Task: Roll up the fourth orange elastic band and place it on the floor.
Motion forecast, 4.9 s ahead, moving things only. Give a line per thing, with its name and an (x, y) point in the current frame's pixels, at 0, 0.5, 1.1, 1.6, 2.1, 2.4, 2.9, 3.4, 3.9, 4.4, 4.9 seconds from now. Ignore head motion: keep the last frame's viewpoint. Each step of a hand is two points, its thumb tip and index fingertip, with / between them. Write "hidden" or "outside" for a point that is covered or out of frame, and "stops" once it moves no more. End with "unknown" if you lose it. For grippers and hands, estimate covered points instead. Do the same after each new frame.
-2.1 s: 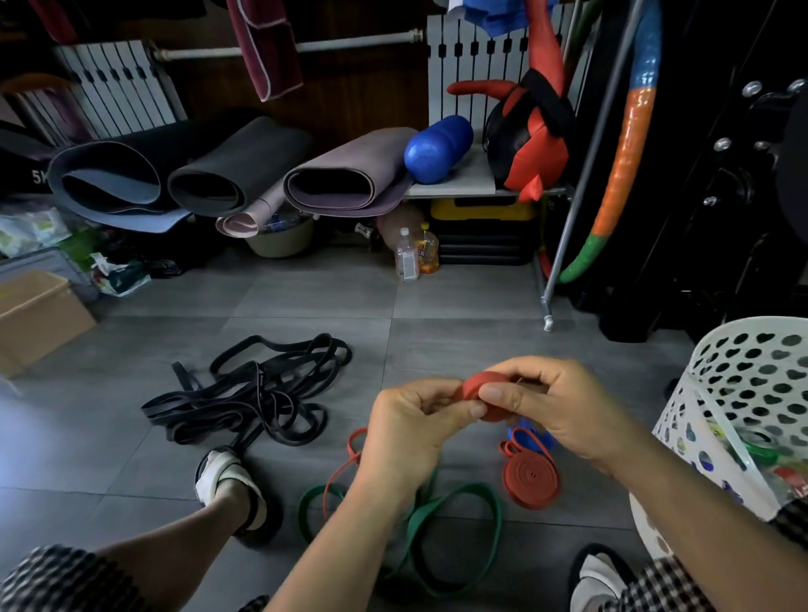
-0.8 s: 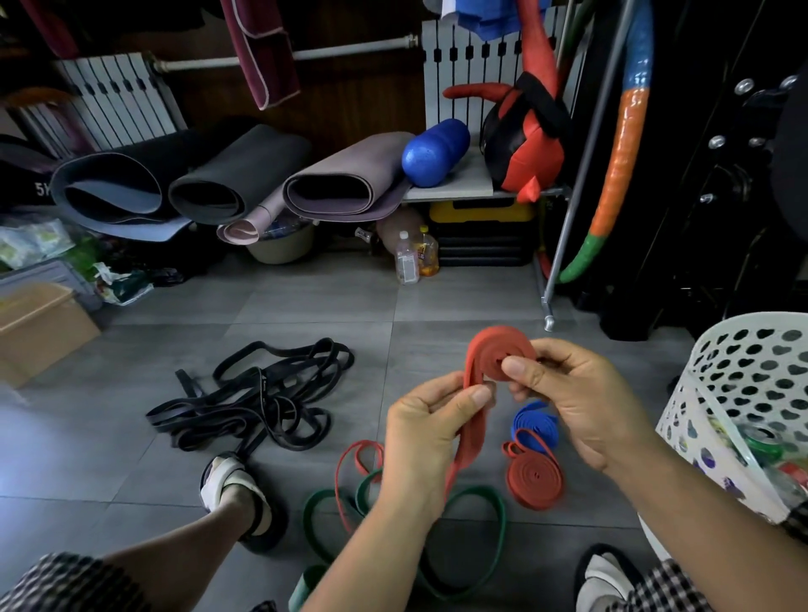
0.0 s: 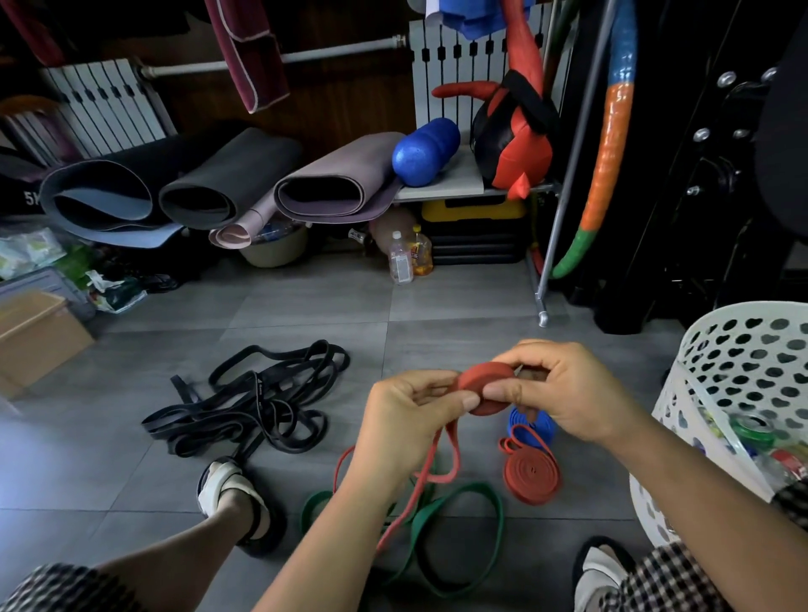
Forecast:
orange elastic band: (485, 386) (473, 357) (498, 382) (495, 349) (490, 390) (496, 358) (486, 339) (513, 352) (507, 321) (504, 340) (495, 292)
left hand: (472, 400)/(474, 380) (473, 376)/(474, 358) (479, 390)/(483, 364) (483, 373)/(485, 352) (480, 389)/(483, 380) (475, 383)/(475, 359) (469, 353)/(474, 333) (491, 359)/(496, 337) (489, 331)/(492, 309) (487, 340)/(493, 316) (468, 302)/(468, 281)
right hand: (484, 392)/(480, 375) (490, 366)/(470, 360) (496, 401)/(496, 386) (500, 354)/(492, 351) (476, 411)/(485, 385) (503, 358)/(503, 345) (501, 347)/(483, 346) (512, 351)/(507, 338) (528, 329)/(506, 324) (506, 340)/(514, 334) (518, 304)/(496, 301)

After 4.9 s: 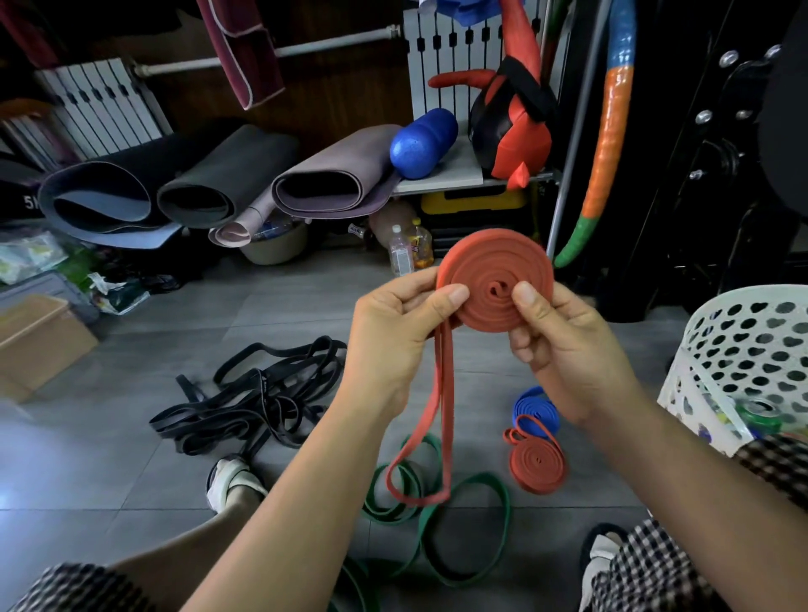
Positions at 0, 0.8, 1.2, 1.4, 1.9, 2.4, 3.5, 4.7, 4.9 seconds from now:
orange elastic band: (495, 281) (493, 332) (475, 335) (492, 397) (484, 342) (474, 377) (477, 338) (471, 353) (420, 327)
left hand: (468, 293)/(467, 272) (465, 350)/(472, 340) (452, 352)/(458, 336) (465, 384)/(479, 374) (458, 356)/(465, 345) (450, 376)/(456, 356) (459, 359)/(466, 350) (433, 356)/(454, 353) (386, 344)/(401, 336)
right hand: (518, 293)/(496, 291) (506, 318)/(507, 325) (486, 342)/(485, 340) (492, 391)/(482, 362) (507, 322)/(504, 320) (485, 368)/(485, 327) (495, 334)/(484, 338) (497, 344)/(502, 361) (451, 449)/(464, 435)

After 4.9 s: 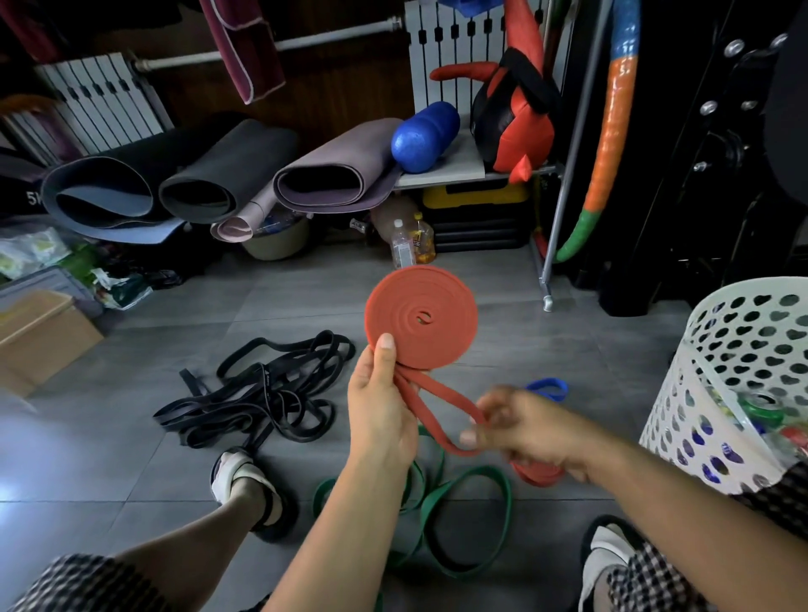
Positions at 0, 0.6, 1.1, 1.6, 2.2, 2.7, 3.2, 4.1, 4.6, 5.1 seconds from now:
orange elastic band: (422, 318) (382, 320) (470, 383) (465, 361) (501, 492) (521, 465) (541, 456) stops
left hand: (388, 335)/(403, 327) (361, 338)/(376, 328) (435, 348)/(455, 349) (440, 361)/(442, 349) (499, 467)/(502, 457) (488, 435)/(493, 433) (517, 427)/(521, 422) (517, 424)/(515, 426) (549, 412)/(557, 404) (523, 421)/(527, 419)
right hand: (453, 439)/(466, 425) (452, 436)/(436, 438) (481, 372)/(479, 373) (483, 361)/(481, 374) (505, 471)/(502, 463) (533, 460)/(531, 457) (550, 449)/(556, 449) (553, 452)/(565, 439) stops

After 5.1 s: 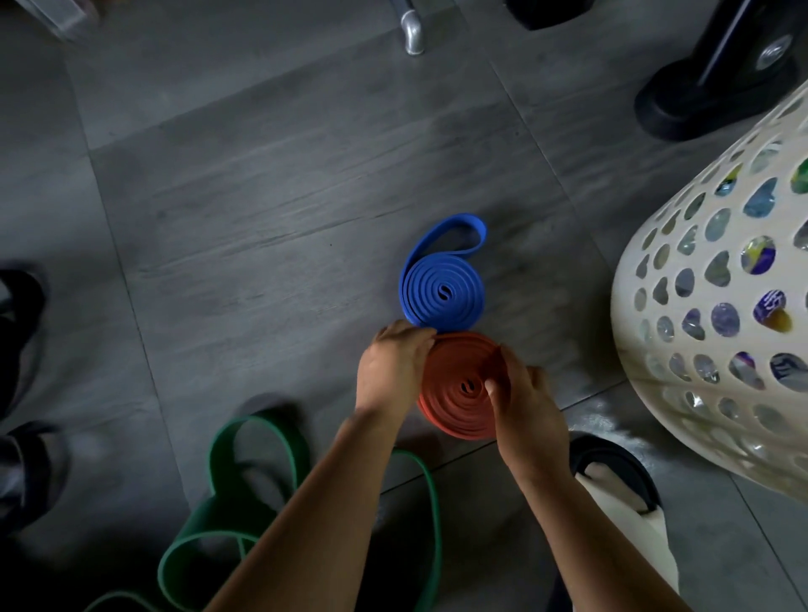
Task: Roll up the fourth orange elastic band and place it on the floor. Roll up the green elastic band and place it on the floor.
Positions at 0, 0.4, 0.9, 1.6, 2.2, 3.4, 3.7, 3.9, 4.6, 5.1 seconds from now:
green elastic band: (252, 505) (252, 505) (252, 505) (252, 505) (211, 597) hidden hidden hidden hidden hidden
left hand: (425, 337)/(430, 324) (411, 331)/(407, 325) (422, 330)/(418, 314) (173, 523)/(167, 509) outside unknown
right hand: (487, 378)/(500, 340) (486, 376)/(499, 331) (486, 371)/(507, 333) (337, 449)/(326, 409) outside unknown

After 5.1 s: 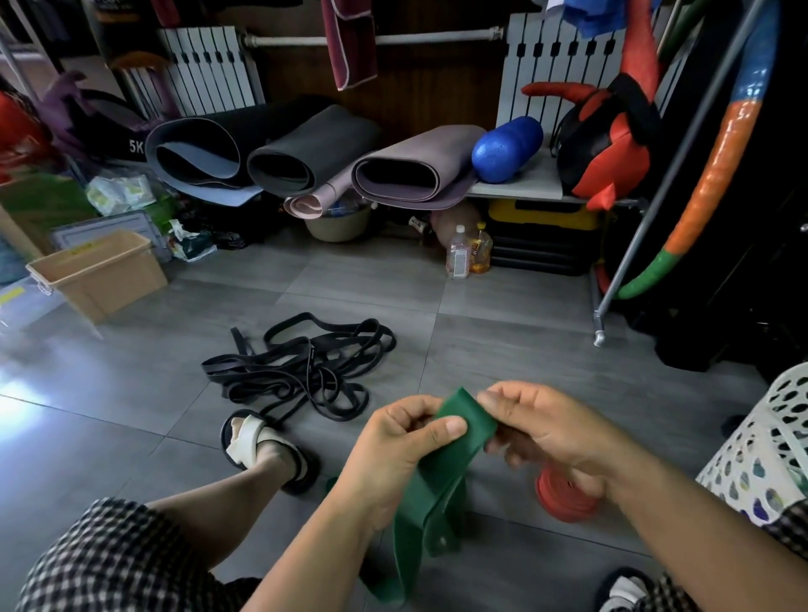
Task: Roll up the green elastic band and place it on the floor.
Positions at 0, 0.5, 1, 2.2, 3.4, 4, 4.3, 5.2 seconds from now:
green elastic band: (454, 438) (464, 457) (477, 433) (491, 414) (491, 389) (502, 358) (491, 409) (514, 329)
left hand: (467, 430)/(467, 420) (485, 449)/(475, 452) (479, 437)/(507, 419) (505, 455)/(482, 391) (519, 420)/(489, 357) (535, 399)/(501, 344) (507, 436)/(507, 381) (528, 363)/(504, 310)
right hand: (470, 400)/(461, 413) (466, 464)/(447, 411) (497, 481)/(456, 404) (491, 474)/(475, 401) (495, 432)/(486, 376) (525, 388)/(478, 342) (504, 455)/(482, 367) (537, 361)/(500, 308)

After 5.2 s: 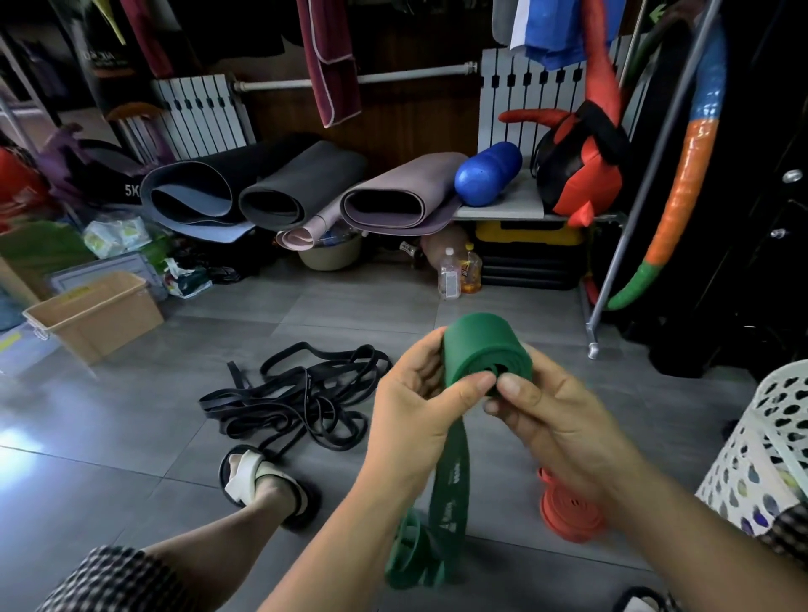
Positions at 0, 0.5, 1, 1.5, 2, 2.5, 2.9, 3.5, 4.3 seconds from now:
green elastic band: (486, 353) (481, 414) (494, 353) (490, 404) (503, 347) (505, 417) (510, 368) (479, 395) (511, 347)
left hand: (503, 385)/(477, 335) (499, 443)/(483, 368) (517, 395)/(472, 341) (497, 430)/(489, 363) (510, 388)/(487, 343) (508, 442)/(511, 390) (497, 428)/(478, 364) (483, 418)/(486, 365) (497, 394)/(475, 333)
right hand: (505, 384)/(473, 334) (488, 452)/(476, 397) (524, 387)/(483, 352) (487, 453)/(479, 388) (527, 383)/(503, 360) (505, 469)/(486, 375) (498, 413)/(504, 355) (486, 453)/(472, 335) (536, 368)/(505, 344)

